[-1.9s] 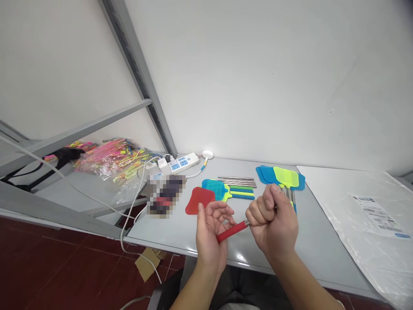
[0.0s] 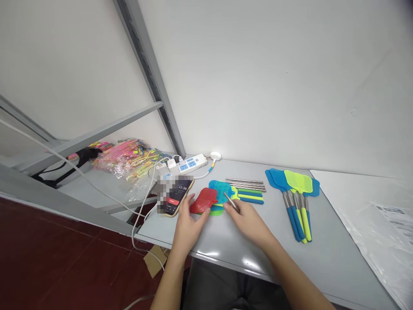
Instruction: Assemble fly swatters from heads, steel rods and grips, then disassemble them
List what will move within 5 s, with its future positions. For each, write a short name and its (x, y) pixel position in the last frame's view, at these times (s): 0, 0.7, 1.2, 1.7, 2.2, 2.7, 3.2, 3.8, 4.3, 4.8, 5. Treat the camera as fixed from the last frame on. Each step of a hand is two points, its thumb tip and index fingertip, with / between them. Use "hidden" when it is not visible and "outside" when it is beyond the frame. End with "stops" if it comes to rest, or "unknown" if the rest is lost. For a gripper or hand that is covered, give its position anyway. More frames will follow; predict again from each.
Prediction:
red swatter head: (204, 201) (209, 205) (195, 198) (200, 200) (205, 195) (198, 207) (162, 211) (146, 191) (147, 176) (127, 162) (129, 157)
red grip: hidden hidden hidden hidden hidden hidden (279, 243) (346, 263) (340, 257) (412, 267) (408, 266)
telescopic steel rod: (231, 202) (238, 201) (229, 216) (233, 218) (237, 214) (237, 222) (234, 233) (230, 219) (224, 211) (224, 200) (218, 195)
left hand: (207, 210)/(195, 195) (223, 209)/(229, 201) (210, 201)/(214, 193) (218, 207)/(226, 202) (223, 204)/(231, 201) (225, 214)/(235, 213) (197, 220)/(209, 223) (189, 202)/(199, 207) (210, 198)/(221, 207) (174, 179)/(187, 183) (208, 186)/(223, 188)
right hand: (226, 205)/(230, 215) (228, 206)/(231, 214) (236, 223)/(229, 224) (243, 225)/(236, 220) (243, 219)/(235, 220) (247, 228)/(251, 238) (278, 247)/(278, 252) (280, 240)/(284, 247) (279, 232)/(281, 235) (330, 242)/(338, 248) (327, 240)/(333, 245)

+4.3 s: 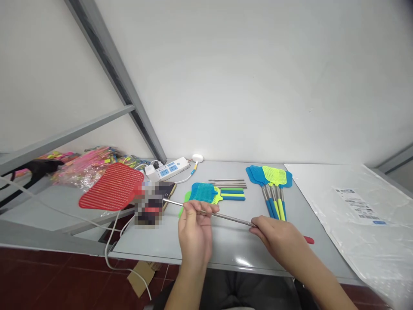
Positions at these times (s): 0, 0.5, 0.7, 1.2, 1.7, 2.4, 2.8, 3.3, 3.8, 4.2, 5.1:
red swatter head: (113, 188) (83, 176) (84, 170) (100, 159) (115, 151) (133, 142) (103, 157) (99, 156) (107, 184) (130, 190) (217, 179)
red grip: (306, 239) (359, 236) (356, 236) (321, 220) (312, 216) (319, 227) hidden hidden hidden hidden hidden
telescopic steel rod: (203, 214) (204, 203) (198, 198) (192, 191) (196, 183) (216, 186) (206, 193) (195, 191) (210, 205) (225, 207) (242, 208)
left hand: (186, 203)/(199, 211) (148, 188)/(163, 191) (185, 191)/(200, 191) (184, 183)/(197, 191) (206, 183)/(219, 188) (237, 192)/(244, 192) (231, 198)/(239, 202) (257, 212)/(264, 207) (149, 190)/(167, 186) (136, 191)/(151, 186) (228, 186)/(241, 184)
right hand: (256, 226)/(259, 228) (300, 227)/(307, 232) (297, 226)/(302, 230) (308, 220)/(311, 221) (303, 218)/(306, 220) (310, 228)/(305, 224) (301, 229)/(295, 222) (280, 226)/(275, 220) (293, 227)/(287, 220) (298, 226)/(292, 219) (249, 219)/(243, 217)

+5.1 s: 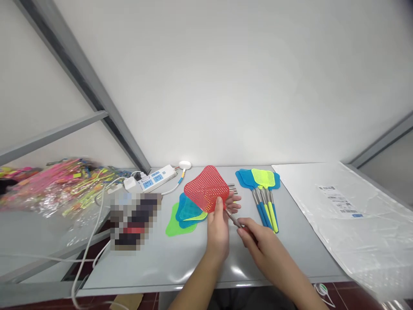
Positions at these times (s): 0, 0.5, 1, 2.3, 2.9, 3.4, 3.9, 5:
red swatter head: (206, 189) (259, 173) (257, 174) (257, 178) stops
red grip: hidden (274, 206) (269, 201) (270, 224) stops
telescopic steel rod: (234, 220) (269, 193) (265, 190) (264, 196) stops
blue grip: (225, 205) (225, 205) (225, 205) (225, 205) (237, 237) (237, 235) (200, 247) (233, 298)
telescopic steel rod: hidden hidden hidden hidden hidden (209, 189) (209, 176) (318, 300)
left hand: (218, 196)/(231, 192) (258, 207)/(260, 201) (255, 208)/(258, 209) (227, 226)/(231, 214) (237, 239)/(234, 233) (231, 243)/(225, 243) (189, 256)/(193, 250) outside
right hand: (241, 230)/(235, 228) (273, 212)/(273, 209) (270, 204)/(269, 204) (245, 231)/(244, 230) (245, 233)/(243, 231) (221, 188)/(221, 191) (215, 179)/(214, 179) (284, 292)/outside

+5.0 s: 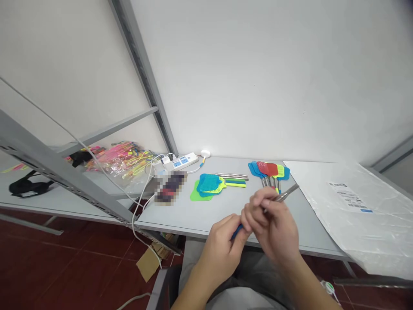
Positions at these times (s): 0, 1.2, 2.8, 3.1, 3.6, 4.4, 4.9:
blue grip: (237, 232) (221, 201) (234, 200) hidden hidden hidden hidden
telescopic steel rod: (281, 196) (225, 180) (246, 190) (248, 196) (247, 196) (246, 196) (244, 193)
blue swatter head: (209, 183) (209, 183) (283, 189) (276, 189) (277, 187) (276, 185) (275, 180)
left hand: (248, 227)/(250, 232) (216, 194)/(223, 200) (235, 197)/(239, 193) (236, 201)/(240, 195) unknown
right hand: (265, 198)/(262, 204) (228, 167)/(221, 179) (293, 186)/(293, 180) (292, 185)/(293, 183) (292, 185)/(293, 183) (269, 183)/(268, 187) (259, 182)/(254, 185)

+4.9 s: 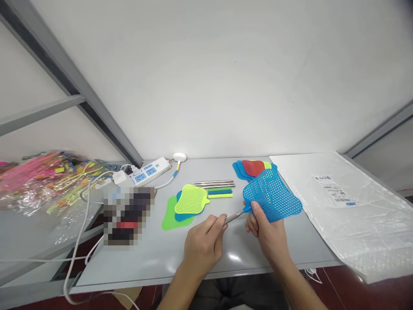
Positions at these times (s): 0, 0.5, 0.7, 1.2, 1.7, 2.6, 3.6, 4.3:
blue grip: hidden hidden hidden (170, 282) outside hidden hidden hidden
telescopic steel rod: (234, 216) (231, 232) (236, 236) (261, 250) outside outside outside outside
blue swatter head: (271, 195) (264, 212) (272, 218) (356, 238) hidden hidden hidden hidden
left hand: (221, 228)/(226, 217) (229, 241)/(229, 233) (232, 243)/(234, 240) (220, 268)/(221, 266) outside unknown
right hand: (253, 203)/(246, 206) (239, 226)/(236, 232) (240, 232)/(239, 245) (299, 240)/(290, 237) outside outside outside outside

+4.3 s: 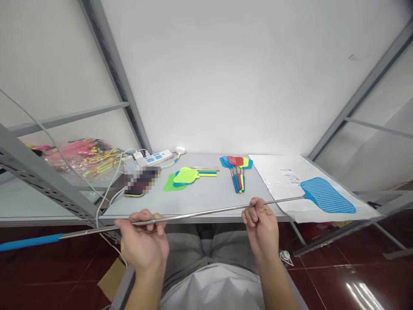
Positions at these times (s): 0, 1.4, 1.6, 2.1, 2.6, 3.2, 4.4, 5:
blue grip: (29, 242) (141, 231) (122, 230) (116, 229) (171, 220) (235, 200) (242, 178) (241, 177)
telescopic steel rod: (187, 215) (226, 212) (214, 213) (201, 213) (202, 214) (249, 185) (240, 169) (239, 168)
blue swatter head: (327, 195) (300, 197) (291, 202) (280, 199) (235, 209) (268, 162) (236, 157) (235, 156)
left hand: (121, 219)/(148, 224) (176, 216)/(192, 214) (155, 216)/(173, 214) (86, 229)/(101, 228) (159, 213)/(170, 222) (232, 205)/(233, 208) (225, 188)/(229, 185) (225, 186)/(228, 186)
right hand: (260, 200)/(252, 205) (238, 205)/(227, 202) (272, 196)/(258, 195) (284, 199)/(276, 193) (232, 209)/(220, 202) (240, 184)/(239, 186) (242, 173)/(244, 176) (240, 174)/(242, 177)

